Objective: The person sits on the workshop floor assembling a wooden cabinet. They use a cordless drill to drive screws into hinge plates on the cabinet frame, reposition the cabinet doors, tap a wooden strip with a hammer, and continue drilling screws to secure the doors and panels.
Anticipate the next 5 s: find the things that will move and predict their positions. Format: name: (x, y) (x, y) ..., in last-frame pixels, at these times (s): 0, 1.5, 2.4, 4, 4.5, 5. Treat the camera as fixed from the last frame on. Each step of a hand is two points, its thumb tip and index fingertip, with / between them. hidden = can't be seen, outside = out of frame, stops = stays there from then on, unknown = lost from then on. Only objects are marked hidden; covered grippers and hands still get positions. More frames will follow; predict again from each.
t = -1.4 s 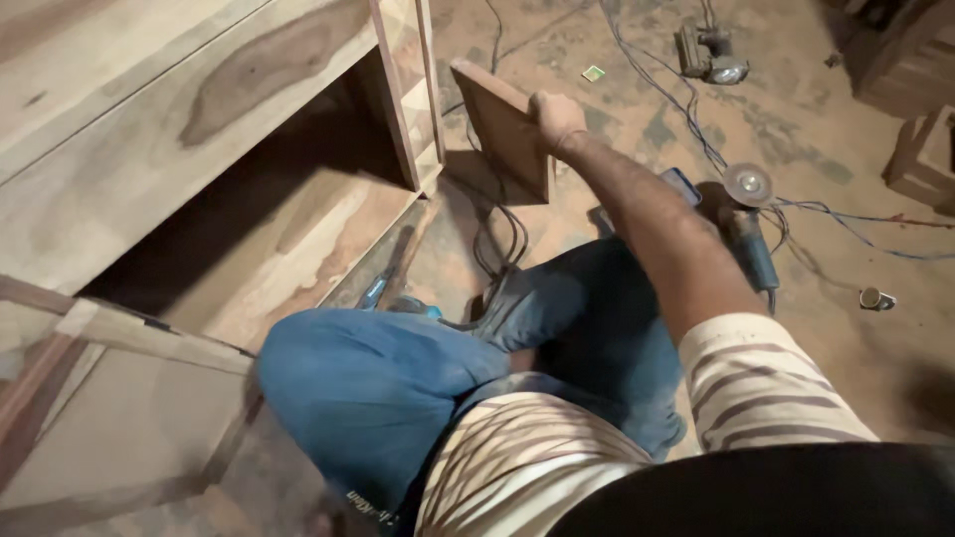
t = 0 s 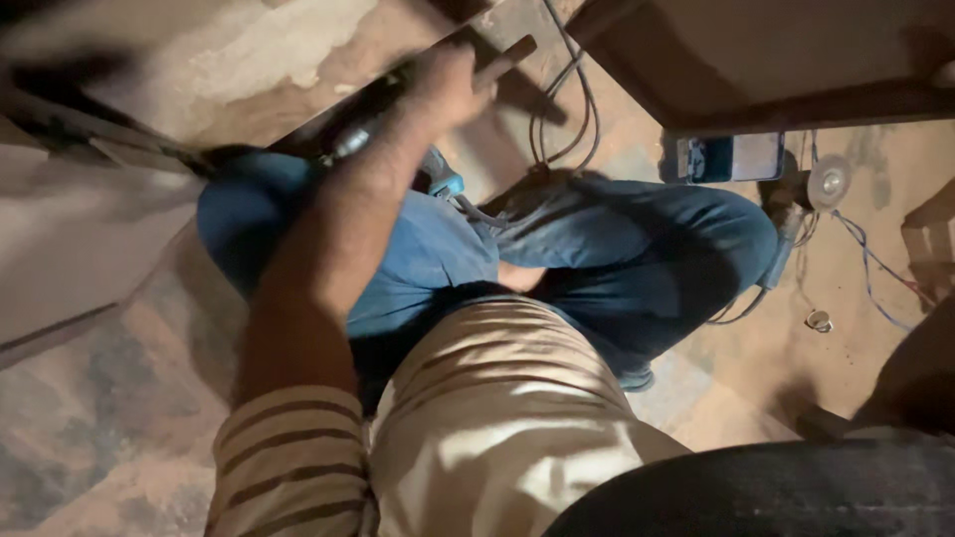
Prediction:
wooden cabinet door: (761, 60) outside outside outside outside outside
wooden-handled hammer: (480, 78) (461, 121) stops
right hand: (851, 89)/(893, 42) outside outside outside outside unknown

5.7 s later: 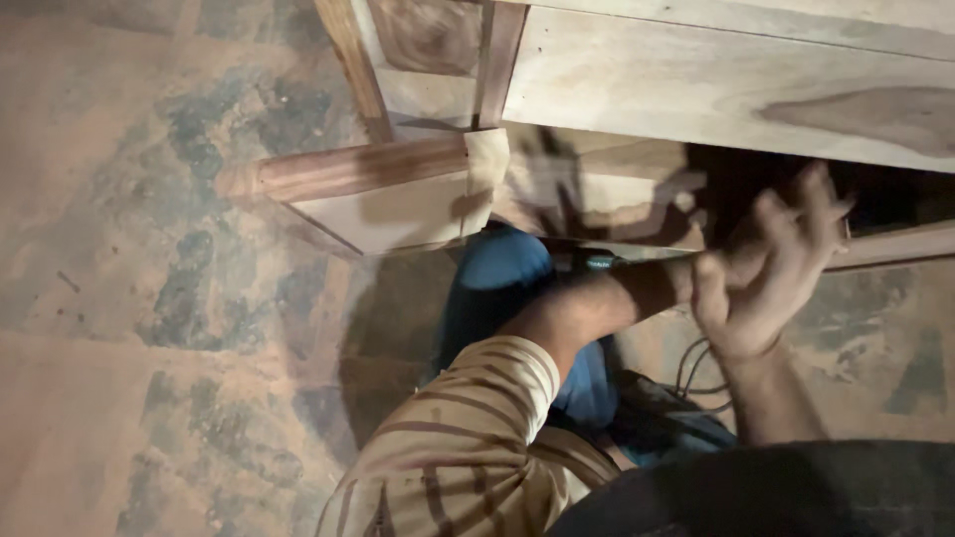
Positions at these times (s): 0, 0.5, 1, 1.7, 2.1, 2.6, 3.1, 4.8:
wooden cabinet door: (892, 246) hidden hidden (838, 239) (885, 264) (843, 312) (844, 269) hidden
wooden cabinet door: (380, 191) (380, 191) (380, 191) (358, 185) (402, 240) (608, 218) (642, 243) (829, 504)
right hand: (704, 261)/(761, 208) (719, 442)/(734, 440) (742, 283)/(796, 272) (743, 240)/(795, 241) (746, 259)/(778, 262) (714, 294)/(779, 292) (735, 263)/(780, 269) unknown

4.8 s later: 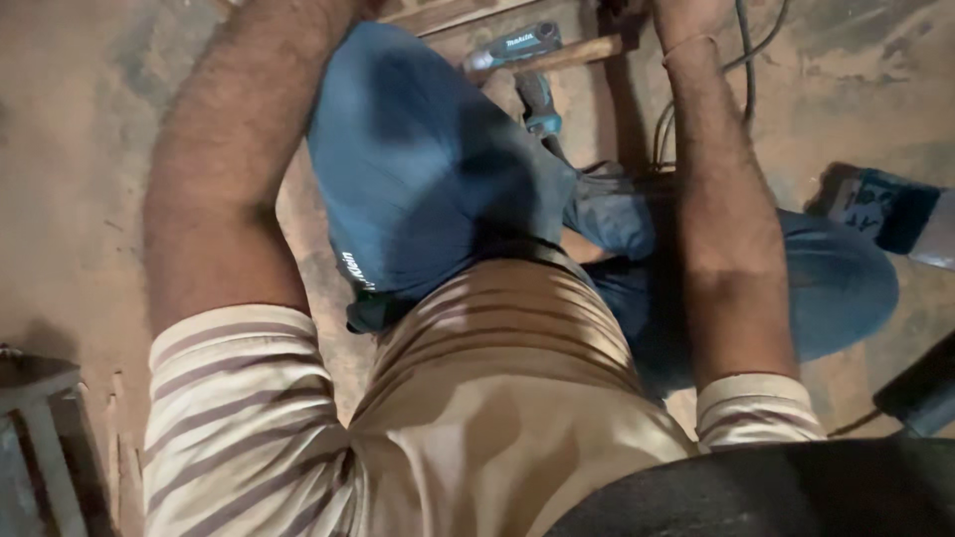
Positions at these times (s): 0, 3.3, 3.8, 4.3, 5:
wooden cabinet door: (433, 9) (433, 9) outside outside outside

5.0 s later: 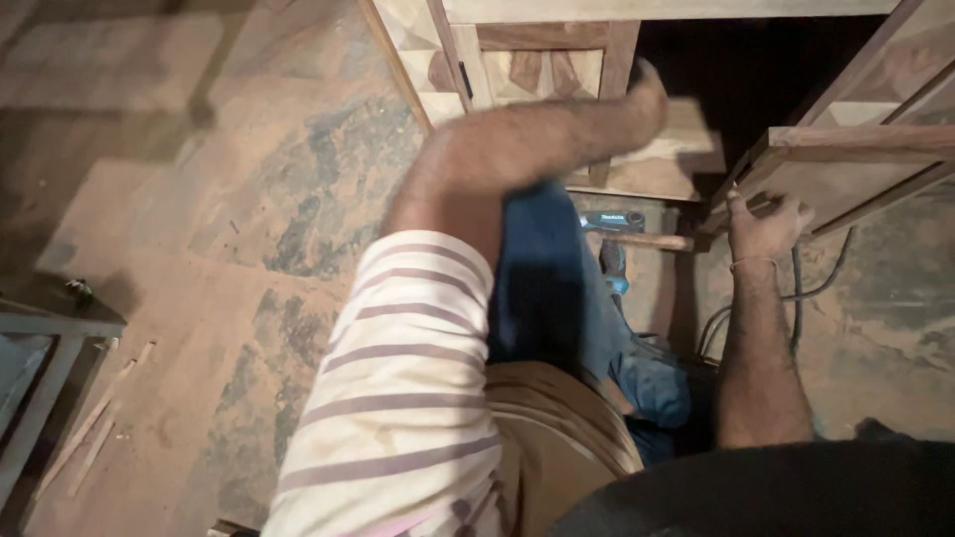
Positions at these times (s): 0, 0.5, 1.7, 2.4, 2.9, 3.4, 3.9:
wooden cabinet door: (843, 176) (842, 193) (830, 175) (829, 189) (827, 223) (862, 190) (877, 187)
wooden cabinet door: (549, 78) (488, 112) (426, 153) stops
left hand: (644, 155)/(633, 128) (636, 211)/(631, 208) (748, 190)/(746, 170) (752, 182)/(762, 173) unknown
right hand: (725, 171)/(779, 167) (736, 203)/(783, 195) (759, 205)/(794, 195) unknown

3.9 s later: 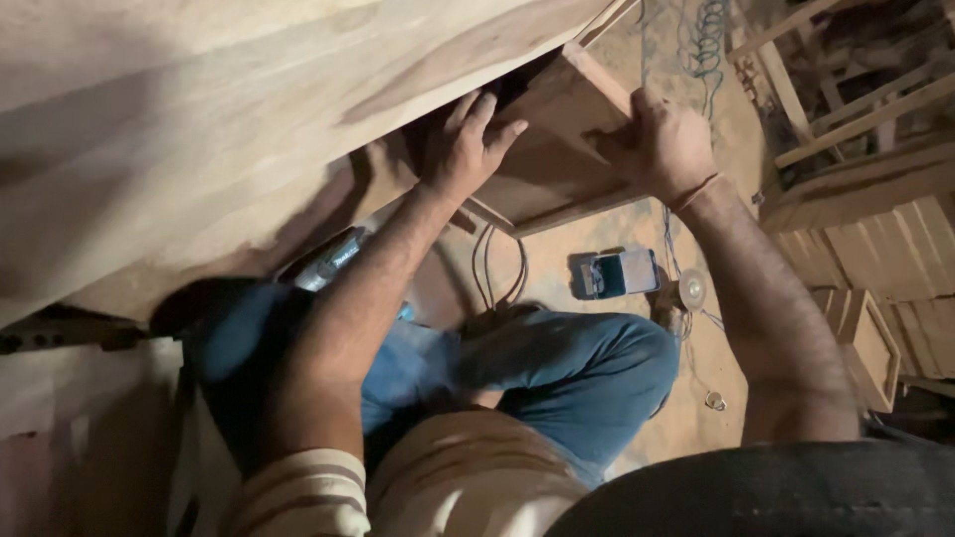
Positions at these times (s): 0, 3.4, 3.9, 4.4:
wooden cabinet door: (564, 149) (458, 238) (511, 251) (422, 187)
teal and silver drill: (331, 261) (331, 261) (331, 261) (370, 303)
left hand: (522, 123)/(492, 92) (431, 271)/(408, 223) (455, 272)/(470, 257) (427, 186)/(393, 166)
right hand: (590, 139)/(635, 125) (571, 281)/(580, 273) (599, 277)/(606, 278) (370, 316)/(369, 276)

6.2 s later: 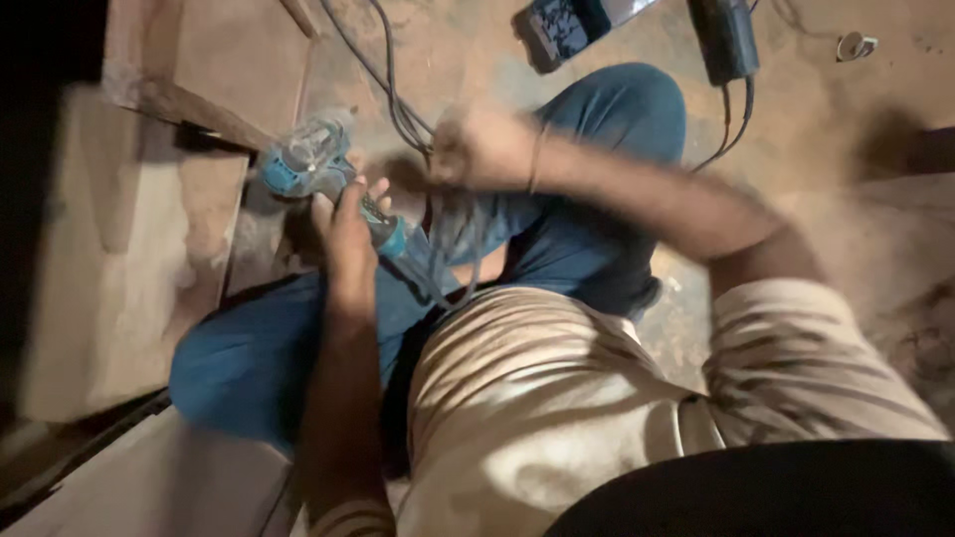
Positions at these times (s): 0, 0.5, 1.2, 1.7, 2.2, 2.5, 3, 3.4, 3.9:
wooden cabinet door: (224, 67) (224, 67) (224, 67) (224, 67) (224, 67) (224, 67) (224, 67) (186, 37) (256, 1)
teal and silver drill: (316, 172) (336, 129) (364, 139) (289, 174) (284, 179) (287, 178) (235, 255) (186, 298) (83, 355)
small dark screw: hidden hidden hidden hidden (403, 28) (383, 32) (322, 68) (301, 99) (196, 133)
left hand: (356, 184)/(348, 175) (378, 157)/(375, 152) (409, 160)/(398, 142) (349, 175)/(349, 148) (340, 178)/(343, 152) (341, 174)/(346, 145) (304, 240)/(300, 197) (287, 268)/(274, 221) (229, 302)/(210, 255)
right hand: (456, 177)/(450, 147) (543, 44)/(545, 23) outside (442, 31)/(429, 19) (409, 17)/outside (400, 20)/outside (318, 14)/outside (190, 30)/outside (244, 121)/(254, 71)

